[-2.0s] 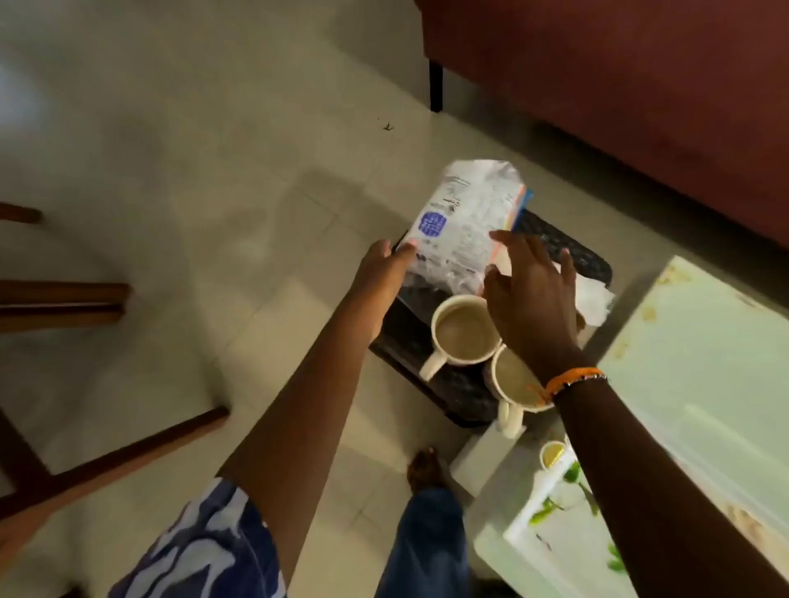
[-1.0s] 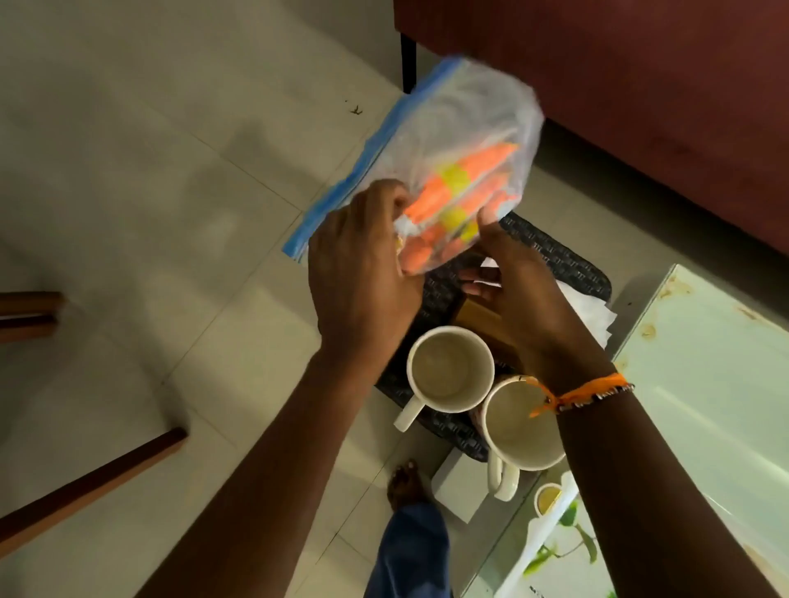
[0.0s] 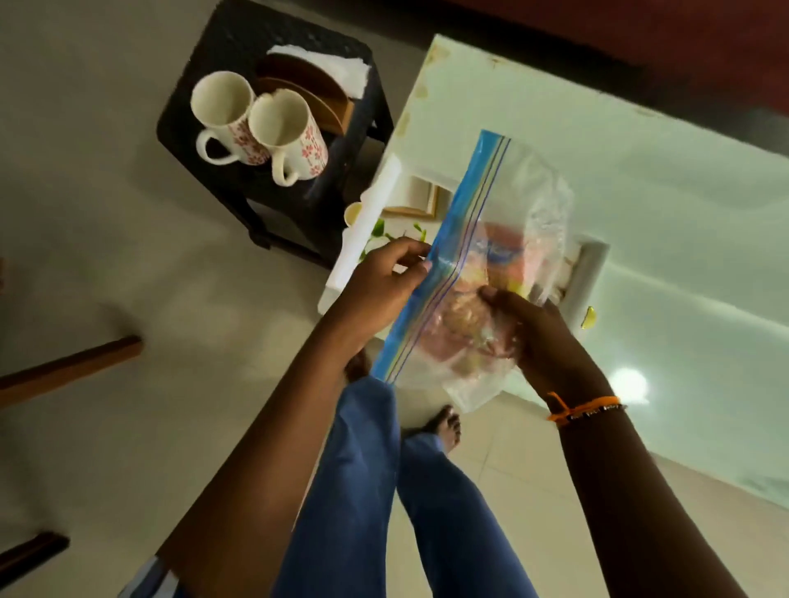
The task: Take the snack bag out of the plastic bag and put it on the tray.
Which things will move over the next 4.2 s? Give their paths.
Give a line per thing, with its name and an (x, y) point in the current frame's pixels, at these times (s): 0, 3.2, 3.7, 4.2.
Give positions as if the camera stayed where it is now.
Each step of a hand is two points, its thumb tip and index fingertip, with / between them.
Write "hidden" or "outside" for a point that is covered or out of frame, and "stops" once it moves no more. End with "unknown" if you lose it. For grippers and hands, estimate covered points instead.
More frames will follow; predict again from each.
clear zip bag with blue seal: (478, 271) (373, 313) (368, 340) (363, 371)
left hand: (424, 263)/(436, 264) (329, 328)/(323, 290) unknown
right hand: (481, 294)/(477, 280) (396, 316)/(387, 304) unknown

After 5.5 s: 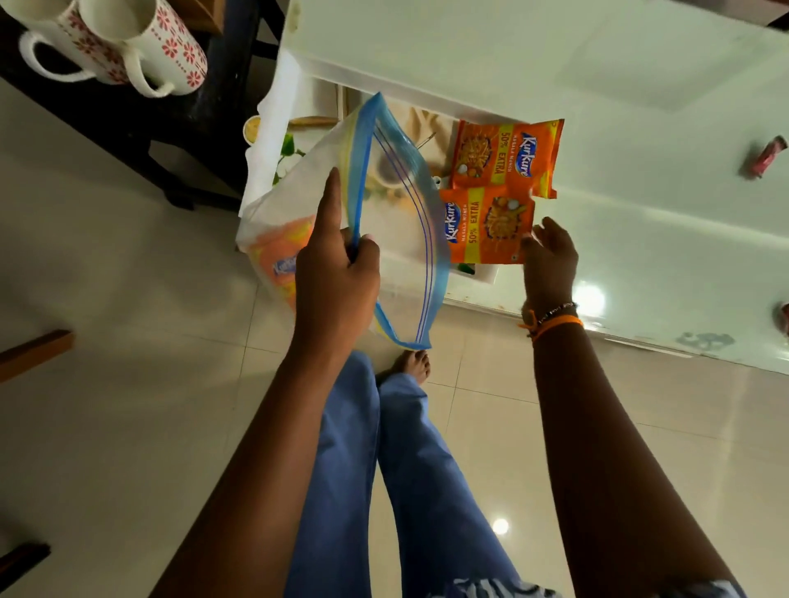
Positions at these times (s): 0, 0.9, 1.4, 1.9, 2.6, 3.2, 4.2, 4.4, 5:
clear zip bag with blue seal: (357, 222) (298, 272) (280, 222) (344, 211) (323, 204) (241, 299) (266, 278) (269, 279) (315, 286)
orange Kurkure snack packet: hidden hidden (404, 207) (455, 105) (432, 116) stops
orange Kurkure snack packet: hidden hidden (242, 266) (281, 254) (244, 217) (272, 285) (393, 219) (397, 216) (389, 222)
left hand: (363, 234)/(334, 164) (229, 299)/(186, 243) (321, 236)/(288, 170) (370, 208)/(340, 131) (306, 191)/(276, 125) (148, 294)/(98, 236) (233, 292)/(204, 244) (243, 288)/(214, 230) (242, 286)/(230, 236)
right hand: (522, 238)/(541, 225) (275, 273)/(277, 264) (423, 180)/(430, 156) (478, 103)/(478, 81) (410, 153)/(394, 147) (275, 279)/(271, 252) (407, 211)/(430, 189) (408, 221)/(423, 197) (345, 374)/(366, 301)

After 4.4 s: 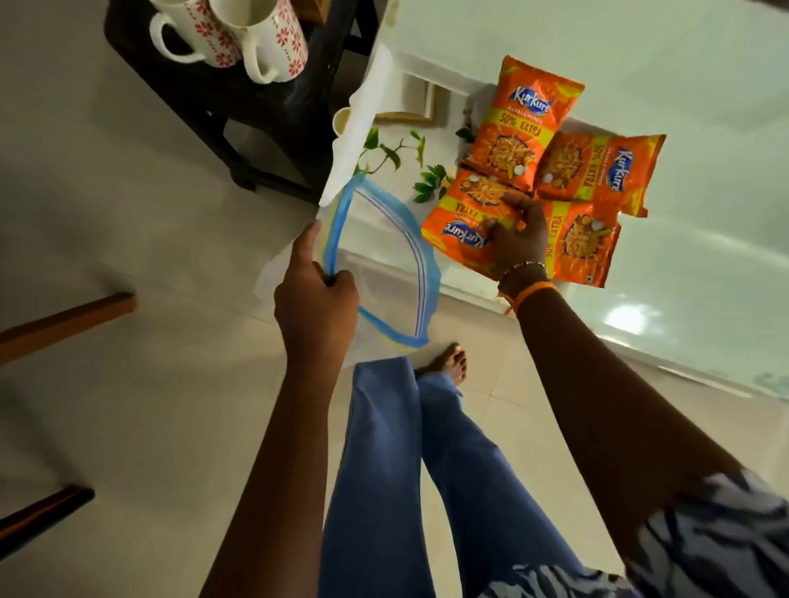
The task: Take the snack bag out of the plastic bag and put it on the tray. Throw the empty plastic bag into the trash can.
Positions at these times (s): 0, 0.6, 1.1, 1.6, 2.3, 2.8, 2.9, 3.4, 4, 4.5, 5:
clear zip bag with blue seal: (360, 271) (400, 282) (473, 285) (551, 302) (760, 383) outside outside outside outside outside outside
left hand: (336, 277)/(314, 218) (340, 275)/(331, 226) (370, 242)/(321, 235) (490, 237)/(505, 250) (725, 286)/(714, 255) outside outside outside outside outside outside
right hand: (488, 225)/(505, 203) (415, 372)/(439, 302) (515, 307)/(496, 288) (607, 338)/(673, 300) outside outside outside outside outside outside outside

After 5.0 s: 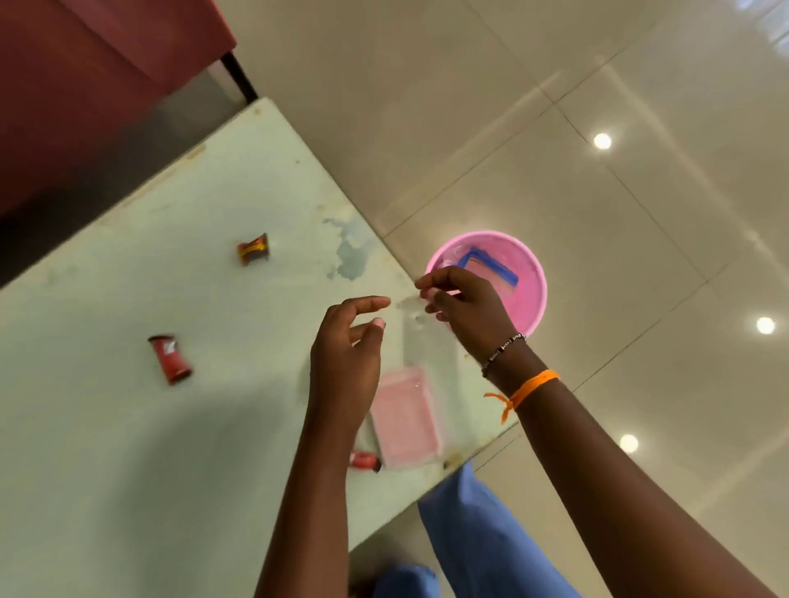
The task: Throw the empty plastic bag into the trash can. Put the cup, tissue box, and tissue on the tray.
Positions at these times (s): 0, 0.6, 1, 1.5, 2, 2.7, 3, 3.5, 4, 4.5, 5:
left hand: (377, 320)/(394, 296) outside outside outside outside outside outside outside outside outside outside
right hand: (432, 291)/(416, 286) outside outside outside outside outside outside outside outside outside outside

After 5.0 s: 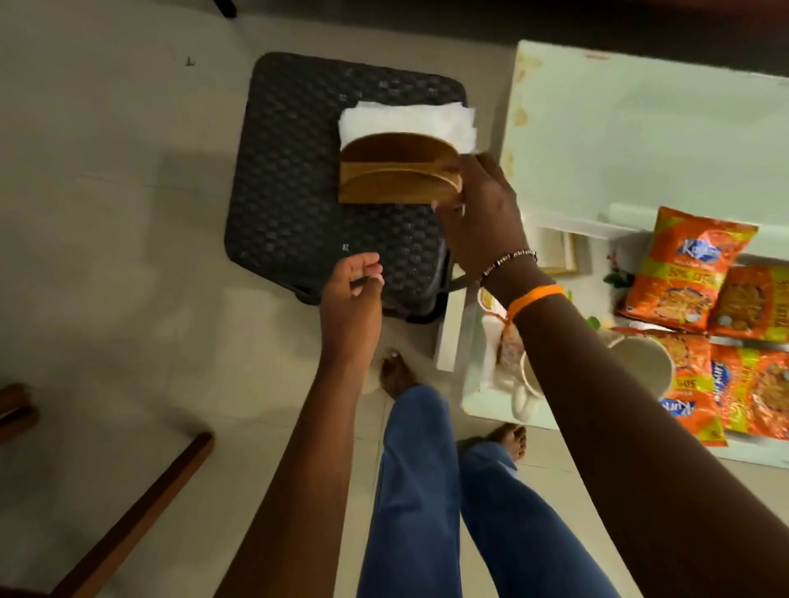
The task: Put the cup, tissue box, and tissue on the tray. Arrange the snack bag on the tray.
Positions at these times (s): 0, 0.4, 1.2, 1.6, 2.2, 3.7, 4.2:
wooden tissue holder: (399, 170) (399, 187) (559, 293) (558, 301) (540, 304) stops
white tissues: (407, 121) (407, 121) (407, 121) (407, 121) (403, 132) (595, 303) (595, 303)
left hand: (376, 274)/(381, 252) (363, 244)/(374, 228) (512, 313)/(518, 282) (524, 315)/(524, 292) (414, 215)/(422, 194) (572, 290)/(599, 274) (719, 435)/(747, 404)
right hand: (443, 199)/(442, 161) (417, 188)/(424, 143) (615, 319)/(619, 279) (610, 328)/(609, 284) (454, 138)/(466, 144) (733, 346)/(725, 322) (782, 396)/outside

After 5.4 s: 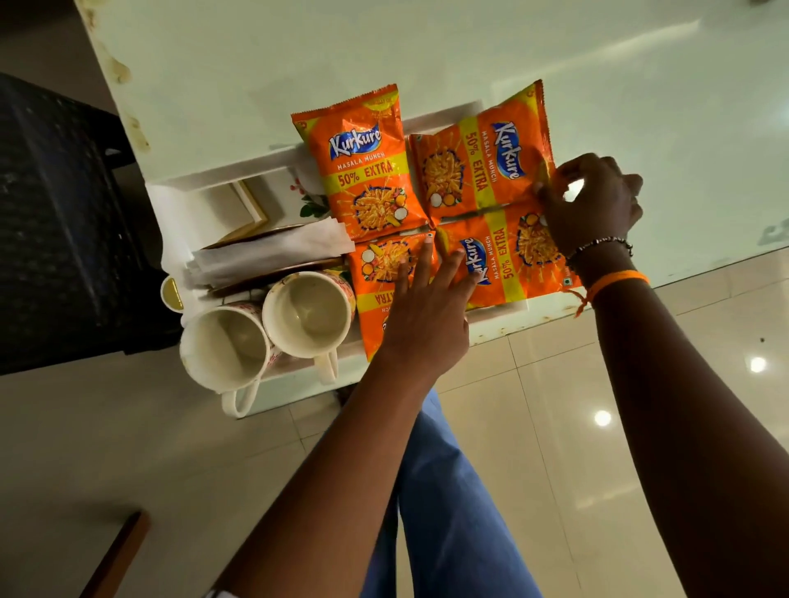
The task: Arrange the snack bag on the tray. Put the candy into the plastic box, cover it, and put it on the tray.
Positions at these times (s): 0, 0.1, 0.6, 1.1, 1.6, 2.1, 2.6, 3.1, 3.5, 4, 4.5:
orange Kurkure snack packet: (508, 253) (501, 253) (703, 49) stops
orange Kurkure snack packet: (388, 286) (389, 286) (587, 104) stops
white printed serving tray: (351, 240) (351, 240) (351, 240) (351, 241) (401, 207) (515, 85) (524, 58) (505, 59) stops
left hand: (466, 306)/(480, 258) (463, 303)/(478, 258) (313, 429)/(326, 423) (241, 386)/(227, 362) (281, 348)/(261, 320) (406, 223)/(382, 200) (431, 190)/(407, 174) (577, 272)/(569, 252) outside outside outside
right hand: (541, 177)/(559, 170) (543, 186)/(573, 160) (517, 337)/(542, 319) (504, 314)/(509, 288) (550, 280)/(561, 258) (675, 156)/(685, 122) (694, 120)/(696, 87) (752, 164)/(735, 149) outside outside outside

